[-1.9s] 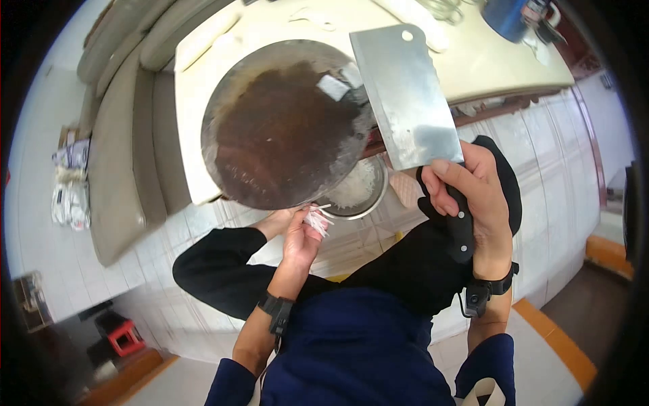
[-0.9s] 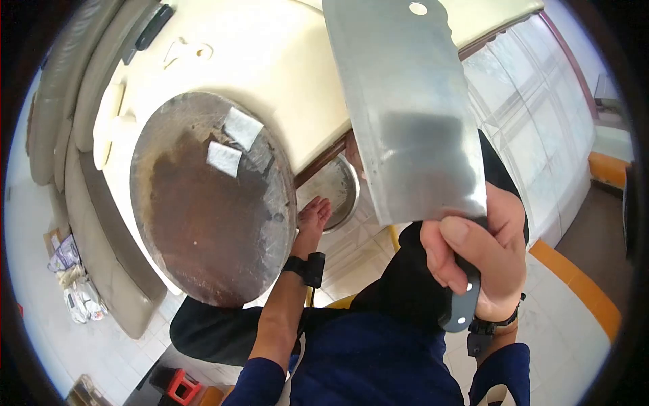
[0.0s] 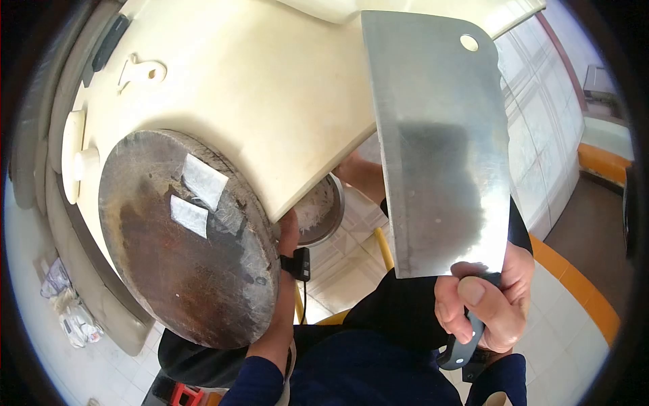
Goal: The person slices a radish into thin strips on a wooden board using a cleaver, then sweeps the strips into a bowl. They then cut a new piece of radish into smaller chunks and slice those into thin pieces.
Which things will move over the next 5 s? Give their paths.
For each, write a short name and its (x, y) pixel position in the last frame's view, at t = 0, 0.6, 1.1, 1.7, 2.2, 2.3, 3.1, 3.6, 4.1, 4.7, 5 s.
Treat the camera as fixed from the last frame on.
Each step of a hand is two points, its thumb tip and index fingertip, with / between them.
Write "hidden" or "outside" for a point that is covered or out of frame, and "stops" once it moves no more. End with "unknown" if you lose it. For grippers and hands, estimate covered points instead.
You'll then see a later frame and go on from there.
steel cleaver with black handle: (441, 157) (412, 194) (362, 275) (291, 324) (309, 305) (315, 297) (339, 270) (349, 267) (360, 281) (360, 287) (341, 295)
thin white radish slice: (205, 181) (205, 181) (205, 181) (205, 181) (205, 181) (205, 181) (189, 251) (186, 282) (187, 289) (188, 297) (188, 297)
thin white radish slice: (189, 215) (189, 215) (189, 215) (189, 215) (189, 215) (189, 215) (189, 215) (189, 215) (176, 228) (161, 243) (178, 313)
left hand: (298, 202)/(295, 196) (289, 214)/(288, 210) (290, 224)/(283, 215) (295, 247)/(292, 230) (291, 387)/(292, 364) (248, 373)/(237, 352) (199, 210)/(197, 182) (183, 288)/(172, 264) (219, 263)/(196, 231) (158, 261)/(147, 242) (165, 318)/(155, 308)
right hand: (464, 281)/(449, 284) (437, 303)/(421, 299) (391, 331)/(380, 342) (336, 352)/(337, 363) (342, 339)/(342, 346) (346, 336)/(345, 347) (347, 316)/(343, 316) (356, 313)/(351, 320) (366, 321)/(360, 325) (366, 327)/(359, 330) (360, 332)/(355, 335)

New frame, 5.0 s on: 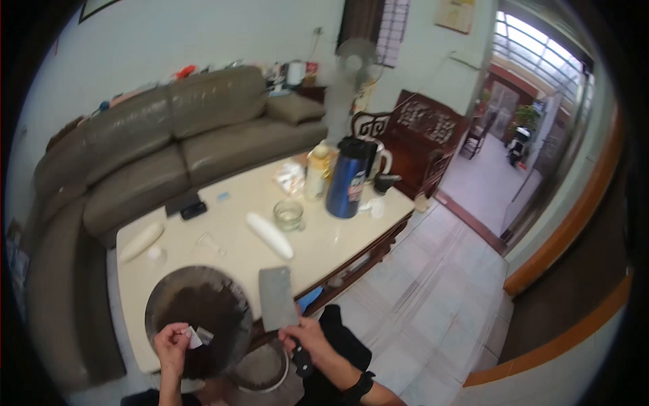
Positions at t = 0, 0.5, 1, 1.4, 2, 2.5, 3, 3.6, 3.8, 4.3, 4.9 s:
steel cleaver with black handle: (278, 304) (257, 305) (248, 305) (238, 313) (236, 316) (212, 342) (206, 344) (207, 341) (188, 330) (195, 336) (197, 338)
thin white radish slice: (193, 338) (202, 359) (200, 344) (199, 343) (199, 344) hidden hidden hidden hidden hidden hidden
left hand: (189, 332)/(187, 325) (195, 358)/(194, 353) (190, 341)/(189, 340) (189, 340)/(189, 341) (191, 345)/(187, 342) (221, 362)/(207, 336) (221, 363)/(207, 340) stops
right hand: (282, 327)/(281, 334) (270, 324)/(270, 331) (261, 329)/(261, 336) (251, 336)/(254, 345) (254, 343)/(257, 349) (243, 362)/(239, 352) (241, 364)/(240, 360) (244, 368)/(240, 360) (222, 353)/(218, 345) (232, 361)/(231, 354) (234, 364)/(232, 356)

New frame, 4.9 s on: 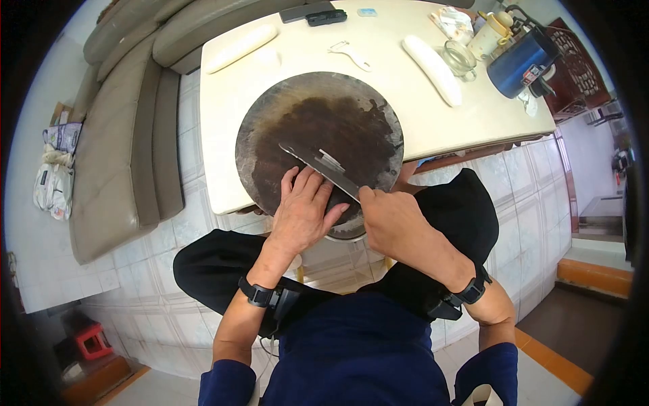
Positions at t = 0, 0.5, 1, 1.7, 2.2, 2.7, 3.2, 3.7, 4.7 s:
steel cleaver with black handle: (324, 172) (324, 174) (318, 173) (321, 176) (316, 173) (311, 170) (313, 172) (329, 170) (323, 160)
left hand: (342, 208)/(331, 179) (341, 207)/(331, 179) (340, 206)/(330, 180) (338, 204)/(329, 181) (336, 204)/(328, 181) (335, 202)/(329, 182) (333, 202)/(328, 182) stops
right hand: (370, 219)/(371, 207) (367, 216)/(369, 210) (361, 213)/(364, 207) (365, 220)/(367, 214) (360, 215)/(361, 209) (351, 212)/(351, 205) (355, 210)/(359, 209) (365, 210)/(372, 206) (357, 202)/(362, 194)

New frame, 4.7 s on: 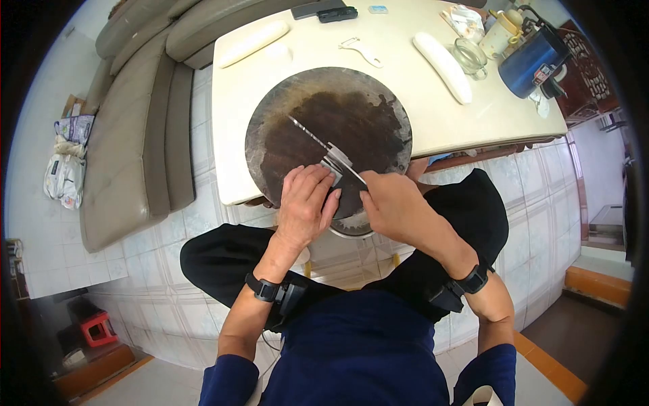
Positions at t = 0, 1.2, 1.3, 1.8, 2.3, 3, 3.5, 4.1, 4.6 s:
steel cleaver with black handle: (331, 152) (312, 171) (308, 167) (312, 172) (316, 177) (308, 173) (312, 181) (313, 180) (321, 180)
left hand: (335, 193)/(332, 178) (333, 205)/(328, 188) (332, 204)/(328, 188) (333, 204)/(331, 187) (330, 205)/(327, 187) stops
right hand: (363, 195)/(368, 188) (353, 217)/(352, 209) (347, 215)/(348, 208) (354, 218)/(353, 210) (360, 223)/(360, 216) (351, 219)/(352, 213) (354, 226)/(354, 219) (355, 225)/(358, 220) (362, 219)/(367, 216)

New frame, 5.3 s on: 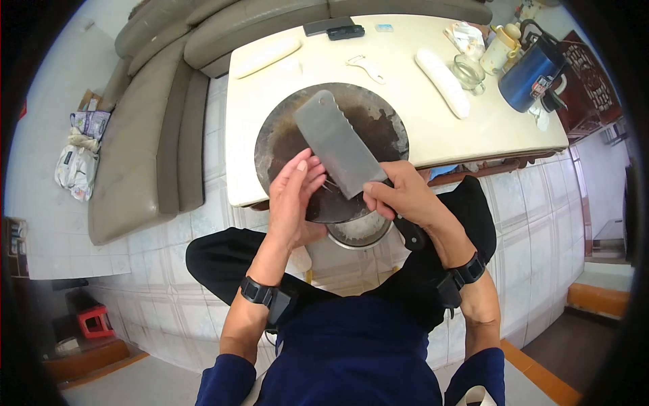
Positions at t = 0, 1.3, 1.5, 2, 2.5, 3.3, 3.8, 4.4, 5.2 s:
steel cleaver with black handle: (342, 147) (325, 217) (321, 227) (362, 179) (449, 133) (435, 127) (388, 132) (409, 127) (417, 130)
bunch of thin radish strips: (327, 183) (296, 223) (299, 231) (313, 243) hidden hidden hidden hidden hidden
left hand: (300, 162)/(312, 152) (275, 215)/(285, 212) (290, 219)/(293, 209) (305, 231)/(306, 226) (335, 219)/(336, 219) (312, 228)/(321, 226) (307, 224)/(318, 219) (272, 105)/(271, 95) (292, 82)/(296, 60)
right hand: (366, 188)/(373, 200) (360, 249)/(367, 258) (355, 261)/(360, 267) (398, 230)/(394, 232) (453, 168)/(449, 180) (438, 166)/(438, 181) (396, 176)/(402, 177) (414, 169)/(413, 173) (424, 170)/(423, 169)

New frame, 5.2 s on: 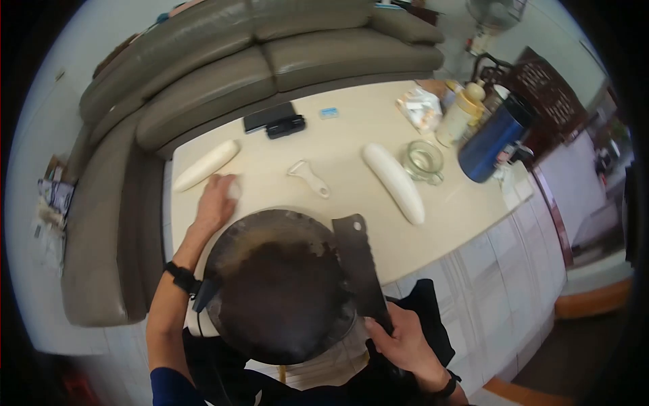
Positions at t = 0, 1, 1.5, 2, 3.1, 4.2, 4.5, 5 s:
steel cleaver with black handle: (361, 274) (293, 296) (286, 303) (269, 339) (241, 313) (271, 324) (280, 328) (278, 322)
short white radish chunk: (232, 190) (255, 328) (264, 326) (260, 332) (265, 324) (258, 341) hidden hidden
left hand: (231, 203)/(233, 175) (266, 336)/(236, 310) (280, 335)/(249, 319) (267, 341)/(257, 332) (271, 340)/(260, 329) (247, 327)/(251, 318) (267, 342)/(265, 330) (259, 331)/(261, 321)
right hand: (369, 323)/(370, 315) (307, 332)/(315, 324) (305, 343)/(312, 335) (302, 377)/(302, 365) (285, 357)/(288, 342) (285, 347)/(287, 335) (293, 348)/(297, 340) (290, 344)/(294, 334)

